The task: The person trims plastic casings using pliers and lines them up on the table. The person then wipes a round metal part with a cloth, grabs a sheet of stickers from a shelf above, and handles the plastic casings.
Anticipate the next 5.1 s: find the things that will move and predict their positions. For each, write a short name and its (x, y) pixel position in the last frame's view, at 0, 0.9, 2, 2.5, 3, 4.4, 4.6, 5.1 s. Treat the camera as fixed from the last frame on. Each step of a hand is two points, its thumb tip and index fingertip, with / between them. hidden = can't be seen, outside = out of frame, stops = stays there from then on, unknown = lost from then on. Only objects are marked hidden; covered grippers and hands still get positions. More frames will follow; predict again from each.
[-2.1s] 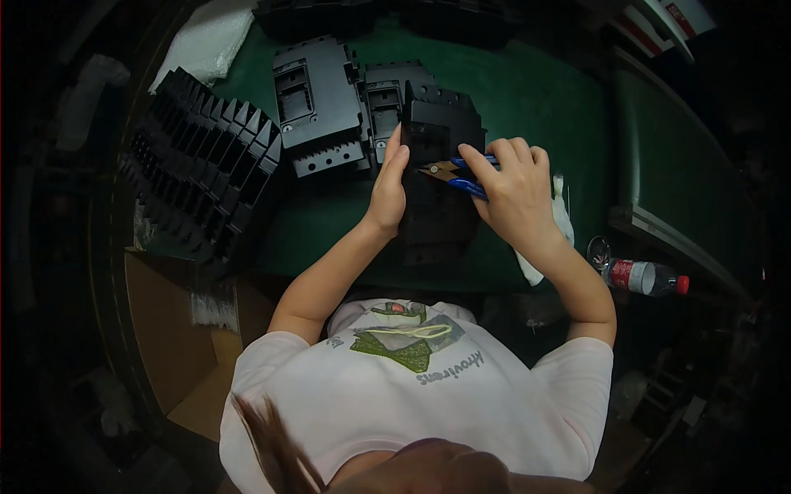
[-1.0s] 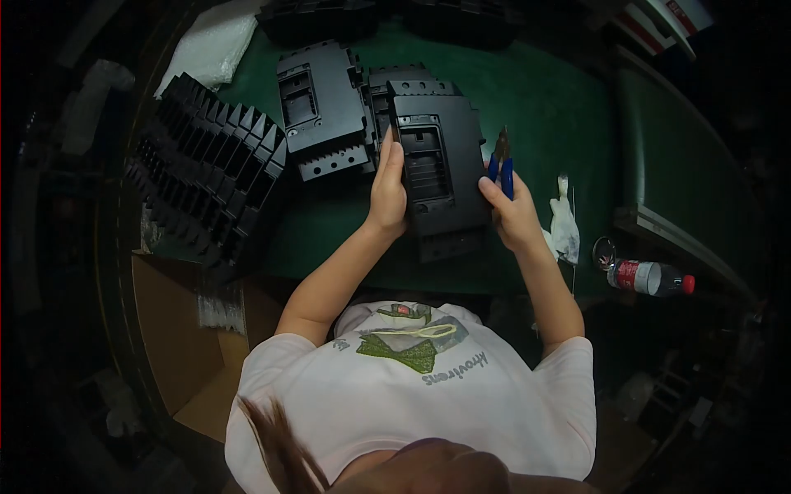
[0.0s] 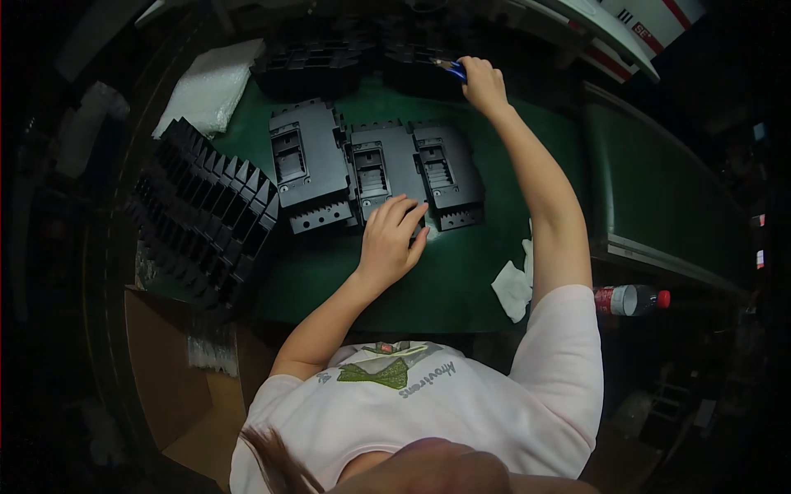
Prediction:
blue-handled cutting pliers: (454, 69) (479, 208) (428, 229) (427, 228) (520, 173) (525, 105) (533, 163) (500, 230)
black plastic casing: (429, 74) (403, 229) (415, 232) (415, 233) (464, 184) (444, 168) stops
black plastic casing: hidden hidden hidden hidden hidden (466, 85) (453, 169) (428, 230)
left hand: (423, 230)/(424, 206) (357, 201)/(381, 185) (381, 197)/(400, 185) (381, 198)/(398, 186) (424, 231)/(391, 182) (427, 233)/(418, 190) (426, 234)/(393, 178) (394, 202)/(394, 180)
right hand: (465, 76)/(462, 61) (459, 224)/(458, 211) (450, 237)/(433, 203) (447, 232)/(441, 211) (499, 179)/(497, 170) (506, 106)/(516, 96) (504, 177)/(508, 164) (484, 237)/(490, 209)

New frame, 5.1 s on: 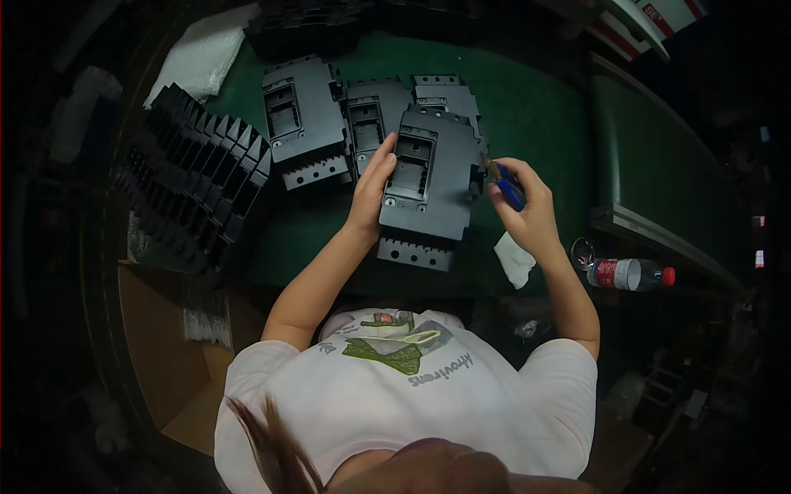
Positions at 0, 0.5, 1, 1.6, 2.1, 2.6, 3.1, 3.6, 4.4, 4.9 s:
blue-handled cutting pliers: (506, 186) (439, 173) (437, 172) (501, 167) (458, 167) (484, 91) (428, 104) (441, 16) (488, 152) (433, 182)
black plastic casing: (429, 186) (428, 172) (427, 173) (435, 173) (382, 171) (416, 115) (378, 117) (371, 111) stops
black plastic casing: hidden hidden hidden hidden hidden hidden hidden (418, 13) (393, 167) (414, 186)
left hand: (393, 154)/(393, 134) (392, 155)/(392, 128) (394, 159)/(392, 132) (389, 156)/(390, 130) (390, 178)/(420, 155) (450, 233)/(458, 221) (420, 187)/(420, 157) (418, 183)/(410, 150) (381, 171)/(382, 137) (374, 158)/(385, 129)
right hand: (489, 194)/(495, 164) (467, 187)/(455, 149) (463, 184)/(450, 150) (478, 170)/(483, 165) (427, 184)/(434, 170) (460, 98)/(458, 89) (424, 115)/(426, 101) (457, 21)/(449, 8) (458, 167)/(463, 154) (463, 190)/(448, 153)

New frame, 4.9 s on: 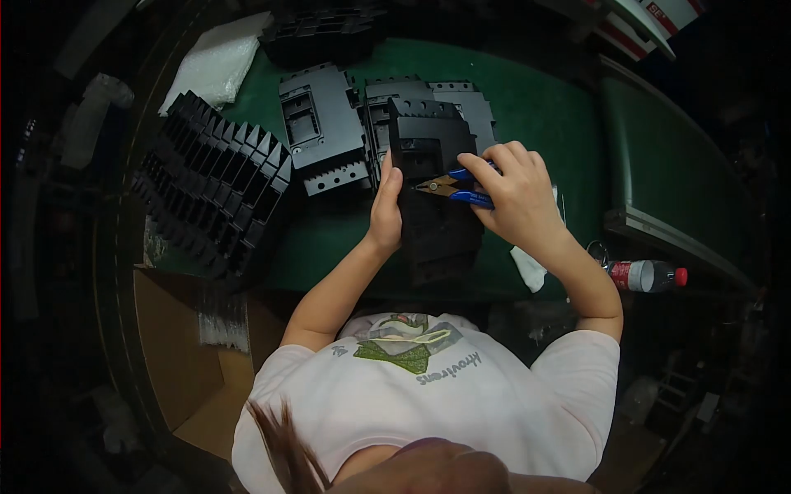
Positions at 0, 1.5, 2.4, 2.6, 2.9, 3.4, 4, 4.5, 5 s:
blue-handled cutting pliers: (452, 188) (529, 115) (447, 20) (473, 23) (548, 85) (467, 193) (452, 189) (452, 180) (493, 177)
black plastic casing: (436, 191) (481, 133) (472, 121) stops
black plastic casing: hidden hidden (429, 27) (448, 33) (453, 98) (440, 187) (440, 191) (433, 187) (419, 182)
left hand: (394, 165)/(404, 136) (453, 207)/(466, 182) (445, 196)/(452, 174) (447, 204)/(453, 181) (442, 201)/(407, 141) (393, 162)/(415, 141) (403, 165)/(419, 144) (391, 161)/(405, 140) (401, 171)/(400, 142)
right hand: (481, 194)/(466, 159) (507, 118)/(507, 115) (469, 28)/(458, 15) (488, 29)/(477, 11) (515, 102)/(520, 94) (493, 198)/(482, 165) (478, 198)/(463, 162) (469, 187)/(470, 166) (476, 189)/(471, 177)

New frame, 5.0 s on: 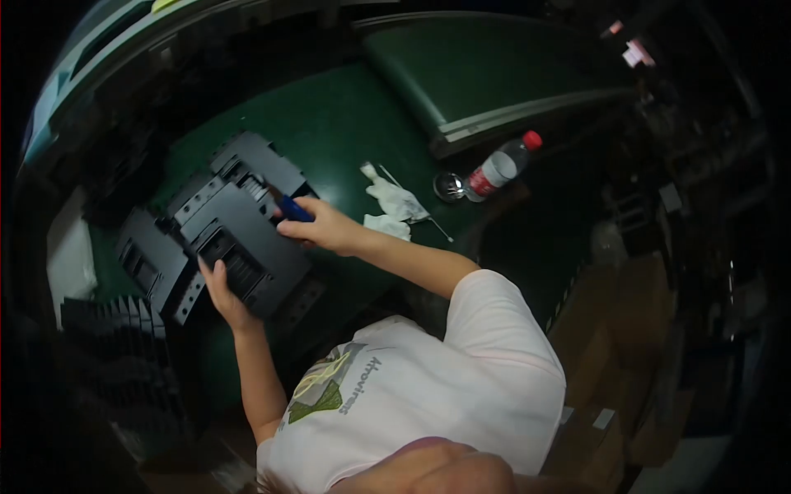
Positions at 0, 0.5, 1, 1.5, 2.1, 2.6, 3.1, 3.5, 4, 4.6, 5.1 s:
blue-handled cutting pliers: (289, 206) (295, 224) (293, 164) (230, 186) (209, 84) (245, 74) (352, 181) (313, 210) (294, 210) (319, 176) (362, 117)
black plastic casing: (247, 253) (250, 246) (248, 214) (199, 220) stops
black plastic casing: hidden hidden hidden hidden (188, 99) (195, 108) (279, 212) (285, 222) (277, 221) (281, 222) (301, 155)
left hand: (217, 261)/(207, 236) (228, 261)/(216, 231) (237, 257)/(184, 244) (255, 253)/(228, 230) (252, 253)/(227, 233) (247, 252)/(224, 234) (223, 191)/(253, 176) (235, 184)/(275, 173) (228, 185)/(266, 173) (225, 190)/(262, 178) (279, 205)/(228, 175)
right hand: (280, 228)/(276, 219) (286, 246)/(278, 214) (279, 192)/(272, 173) (229, 207)/(224, 193) (220, 85)/(214, 74) (238, 83)/(239, 69) (335, 195)/(333, 181) (336, 209)/(313, 184) (316, 208)/(290, 186) (310, 190)/(310, 174) (345, 135)/(342, 130)

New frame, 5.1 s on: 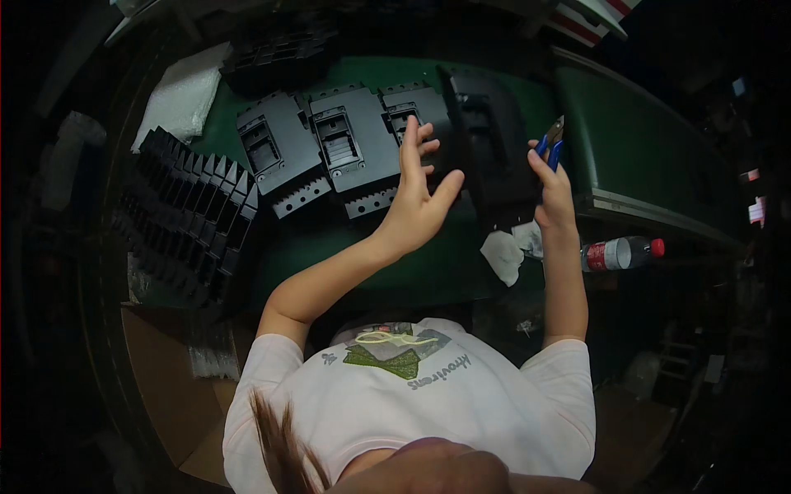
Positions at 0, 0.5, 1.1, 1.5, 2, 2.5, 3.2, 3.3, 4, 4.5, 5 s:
blue-handled cutting pliers: (551, 144) (475, 108) (426, 13) (464, 48) (522, 115) (499, 143) (529, 193) (528, 201) (484, 191) (476, 174) (470, 170)
black plastic casing: (492, 144) (419, 124) (413, 117) stops
black plastic casing: hidden hidden hidden (395, 32) (486, 115) (500, 132) (462, 173) stops
black plastic casing: hidden hidden hidden (407, 25) (504, 107) (513, 118) (520, 124) stops
left hand: (456, 175)/(420, 119) (388, 371)/(427, 387) (304, 193)/(303, 149) (337, 151)/(345, 123) (433, 352)/(450, 379) (508, 298)/(521, 297) (408, 127)/(455, 138) (407, 122)/(454, 135) (419, 128)/(458, 137) stops
right hand: (532, 151)/(527, 144) (456, 116)/(462, 109) (418, 17)/(424, 2) (412, 29)/(414, 8) (513, 125)/(528, 111) (511, 153)/(516, 137) (525, 182)/(508, 181) (536, 186)/(514, 182) (493, 205)/(497, 173) (498, 188)/(499, 152) (488, 176)/(490, 159)

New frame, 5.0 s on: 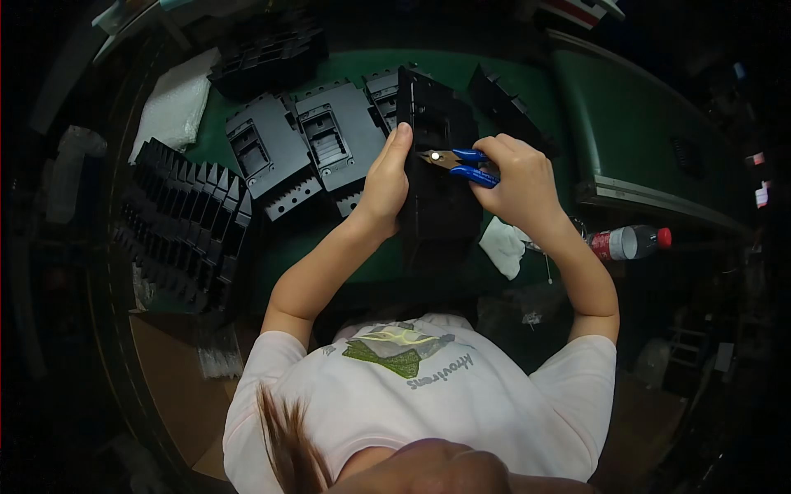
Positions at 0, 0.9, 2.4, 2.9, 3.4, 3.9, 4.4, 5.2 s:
blue-handled cutting pliers: (459, 163) (403, 81) (475, 136) (464, 137) (460, 142) (509, 131) (471, 85) (660, 127)
black plastic casing: (439, 168) (345, 112) (339, 131) stops
black plastic casing: (510, 111) (510, 111) (444, 144) (449, 142) (449, 143) (458, 140) (420, 113) (471, 106)
black plastic casing: (687, 156) (687, 156) (687, 156) (687, 156) (687, 156) (687, 156) (687, 156) (660, 139)
left hand: (404, 124)/(438, 131) (401, 170)/(391, 99) (399, 113)/(433, 118) (405, 113)/(436, 115) (408, 118)/(435, 117) (408, 118)/(441, 119) (419, 379)/(444, 380) (466, 357)/(466, 341)
right hand: (478, 168)/(479, 150) (386, 97)/(382, 90) (496, 151)/(496, 109) (486, 149)/(482, 109) (483, 153)/(484, 128) (492, 144)/(483, 140) (449, 98)/(449, 89) (650, 129)/(662, 141)

